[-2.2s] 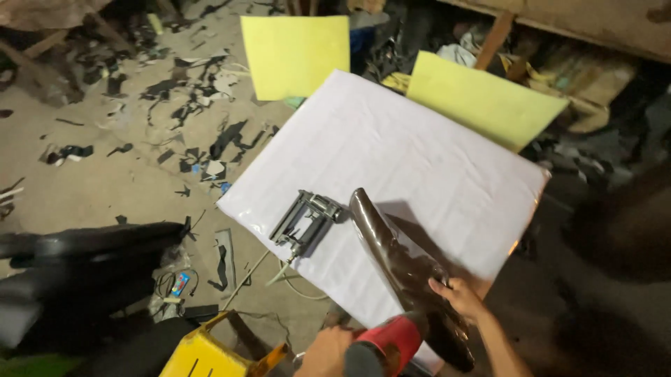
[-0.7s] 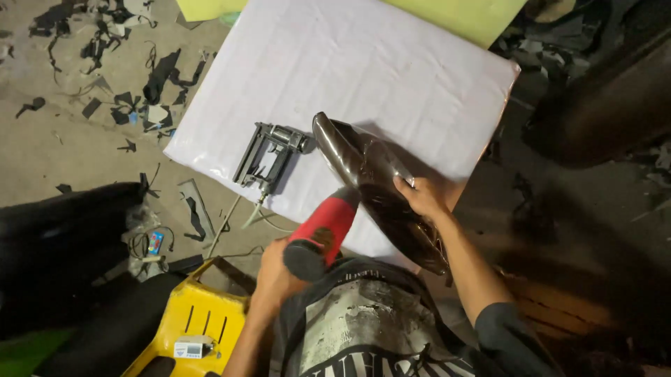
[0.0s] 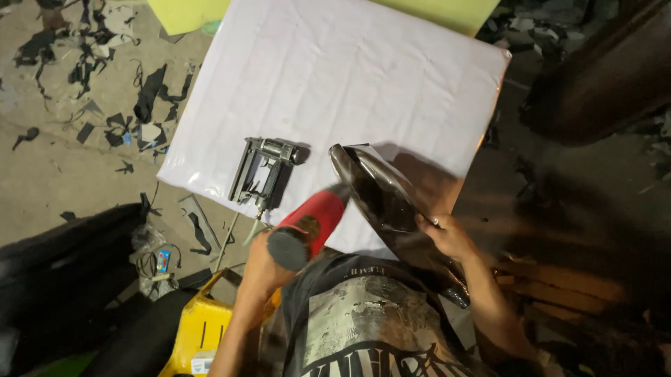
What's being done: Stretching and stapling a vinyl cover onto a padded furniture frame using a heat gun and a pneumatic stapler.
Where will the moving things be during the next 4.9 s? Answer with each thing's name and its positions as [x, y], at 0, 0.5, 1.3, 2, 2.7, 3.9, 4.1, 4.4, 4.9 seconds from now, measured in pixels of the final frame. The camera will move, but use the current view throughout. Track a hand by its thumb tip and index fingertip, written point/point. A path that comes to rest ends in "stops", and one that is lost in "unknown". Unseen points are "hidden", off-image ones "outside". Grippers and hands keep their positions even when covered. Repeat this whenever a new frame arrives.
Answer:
red heat gun: [311, 221] [333, 228] [345, 227] [340, 194] [318, 179] [357, 229] [355, 221] [356, 223] [391, 274]
brown vinyl-covered padded frame: [395, 218] [399, 216] [403, 215] [399, 200] [402, 196] [399, 200] [399, 201] [397, 201] [398, 194]
left hand: [301, 256]/[288, 249] [304, 264]/[305, 248] [310, 265]/[313, 241] [322, 231]/[315, 225] [308, 214]/[300, 213] [332, 268]/[328, 250] [332, 262]/[326, 247] [334, 259]/[327, 251] [364, 306]/[370, 286]
right hand: [416, 222]/[430, 237] [423, 223]/[431, 246] [426, 211]/[430, 239] [423, 189]/[419, 196] [414, 210]/[423, 204] [404, 208]/[405, 208] [413, 206]/[409, 205] [417, 203]/[413, 206] [424, 195]/[416, 200]

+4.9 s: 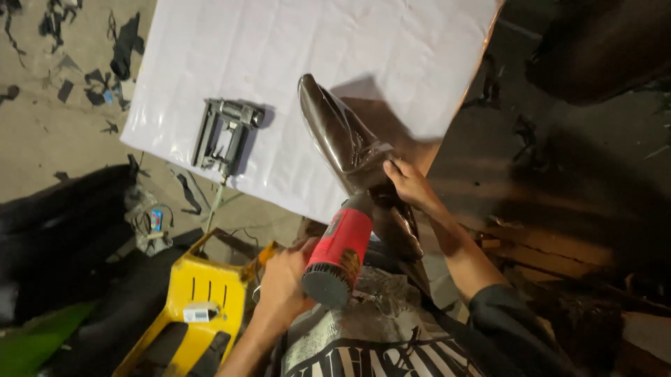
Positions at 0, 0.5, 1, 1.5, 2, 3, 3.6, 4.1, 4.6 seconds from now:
red heat gun: [341, 246] [348, 269] [362, 263] [367, 251] [367, 258] [339, 244] [453, 258] [450, 252] [444, 255]
brown vinyl-covered padded frame: [361, 162] [367, 160] [374, 155] [379, 152] [377, 147] [376, 149] [373, 148] [376, 148] [381, 148]
left hand: [311, 277]/[318, 258] [321, 299]/[331, 269] [326, 293]/[344, 257] [344, 279]/[350, 253] [342, 287]/[339, 263] [327, 269]/[319, 268] [422, 258]/[426, 253] [429, 260]/[423, 252] [422, 257]/[419, 251]
right hand: [386, 164]/[381, 168] [383, 192]/[387, 179] [405, 178]/[406, 176] [426, 169]/[428, 167] [433, 197]/[422, 200] [441, 199]/[431, 209] [454, 228]/[455, 216] [464, 224]/[445, 211] [473, 220]/[444, 214]

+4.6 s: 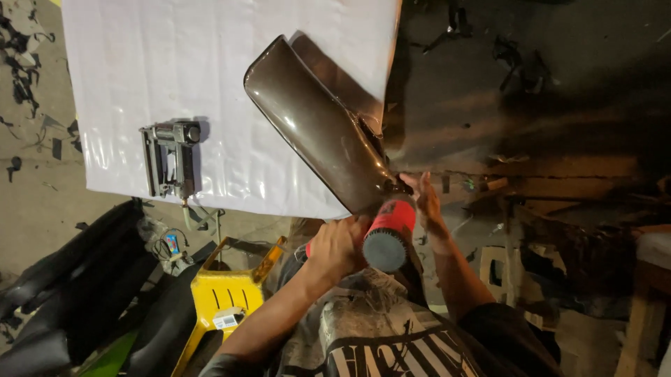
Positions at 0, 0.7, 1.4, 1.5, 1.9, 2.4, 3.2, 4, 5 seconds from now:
red heat gun: [390, 227] [343, 254] [297, 236] [290, 228] [271, 204] [238, 169] [247, 182] [195, 110] [193, 77]
brown vinyl-covered padded frame: [319, 128] [315, 127] [311, 125] [310, 128] [308, 124] [304, 120] [303, 119] [308, 120] [314, 122]
left hand: [367, 235]/[365, 229] [321, 300]/[323, 253] [282, 263]/[280, 266] [279, 258]/[276, 257] [253, 231]/[254, 224] [227, 196]/[228, 198] [228, 199]/[233, 191] [192, 139]/[183, 136] [191, 110]/[183, 104]
right hand: [431, 177]/[405, 176] [387, 168]/[390, 167] [346, 167]/[374, 141] [335, 161]/[361, 134] [311, 137]/[340, 108] [294, 112]/[327, 86] [294, 112]/[325, 86] [276, 139]/[287, 103] [280, 141]/[296, 105]

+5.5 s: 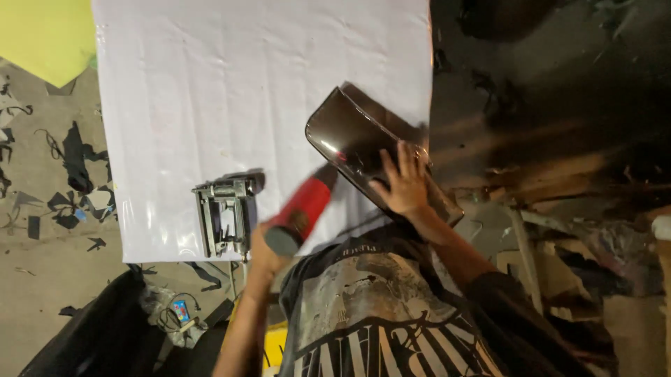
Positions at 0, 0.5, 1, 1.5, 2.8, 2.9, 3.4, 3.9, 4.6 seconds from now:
red heat gun: [302, 210] [358, 256] [413, 296] [379, 256] [315, 246] [312, 246] [313, 264] [148, 212] [144, 214]
brown vinyl-covered padded frame: [380, 157] [374, 157] [372, 158] [388, 163] [380, 184] [377, 184] [377, 185] [383, 195] [368, 194]
left hand: [306, 230]/[294, 218] [343, 271]/[341, 271] [405, 297]/[398, 292] [390, 288]/[377, 273] [331, 284]/[321, 285] [329, 283]/[321, 285] [315, 306]/[297, 284] [162, 231]/[142, 228] [167, 242]/[150, 243]
right hand: [373, 184]/[381, 151] [400, 186]/[411, 157] [419, 182]/[425, 159] [450, 210]/[463, 204] [444, 226]/[470, 206] [446, 226]/[470, 207] [452, 226]/[467, 209] [450, 256]/[472, 226] [458, 214]/[466, 213]

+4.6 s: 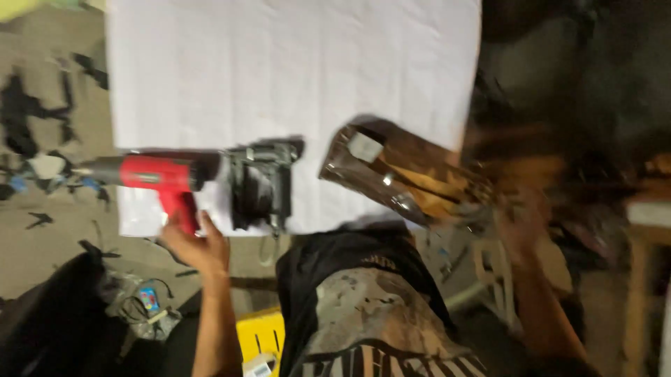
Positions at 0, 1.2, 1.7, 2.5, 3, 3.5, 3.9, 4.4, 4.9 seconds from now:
gray pneumatic stapler: [261, 185] [261, 185] [261, 185] [261, 185] [261, 185] [261, 185] [261, 185] [261, 185] [276, 185]
brown vinyl-covered padded frame: [407, 176] [396, 179] [391, 179] [402, 170] [425, 170] [425, 171] [413, 168] [393, 164] [402, 155]
left hand: [201, 213]/[178, 214] [406, 226]/[398, 237] [407, 250]/[402, 252] [400, 181]/[403, 186] [467, 169]/[453, 155] [451, 156]/[435, 140] [424, 127]/[404, 129] [287, 160]/[255, 158] [296, 201]/[278, 189]
right hand: [504, 198]/[511, 197] [405, 181]/[419, 158] [404, 180]/[413, 158] [421, 193]/[426, 154] [417, 166]/[413, 167] [423, 173]/[415, 169] [418, 183]/[408, 172] [412, 167]/[424, 180] [409, 170]/[416, 174]

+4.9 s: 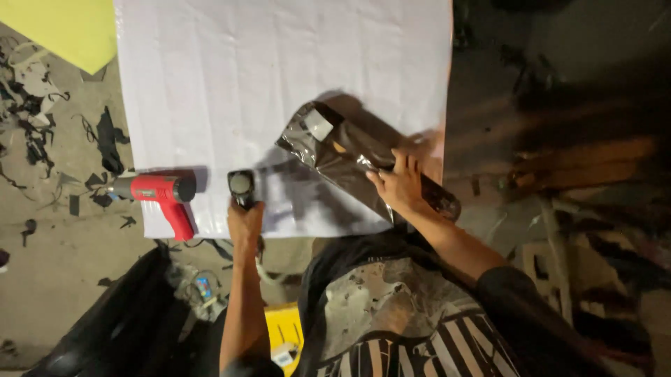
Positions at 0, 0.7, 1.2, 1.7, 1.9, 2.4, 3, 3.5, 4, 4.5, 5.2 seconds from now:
gray pneumatic stapler: [242, 194] [344, 222] [327, 233] [270, 190] stops
brown vinyl-covered padded frame: [362, 157] [362, 166] [365, 167] [369, 160] [377, 150] [427, 161] [430, 185] [436, 193] [440, 186] [439, 197] [406, 201]
left hand: [259, 207]/[247, 196] [352, 241]/[346, 246] [342, 250]/[341, 253] [322, 194]/[299, 175] [400, 222]/[415, 197] [463, 173]/[437, 153] [459, 146]/[435, 153] [469, 156]/[448, 165] [468, 148]/[448, 156] [466, 161]/[448, 171] [483, 159]/[460, 165]
right hand: [367, 173]/[381, 175] [365, 181]/[379, 183] [367, 200]/[384, 190] [406, 210]/[420, 219] [416, 202]/[423, 205] [500, 183]/[513, 168] [506, 153]/[514, 151] [485, 170]/[486, 177] [483, 162]/[488, 169] [479, 164]/[493, 168] [462, 183]/[445, 167]

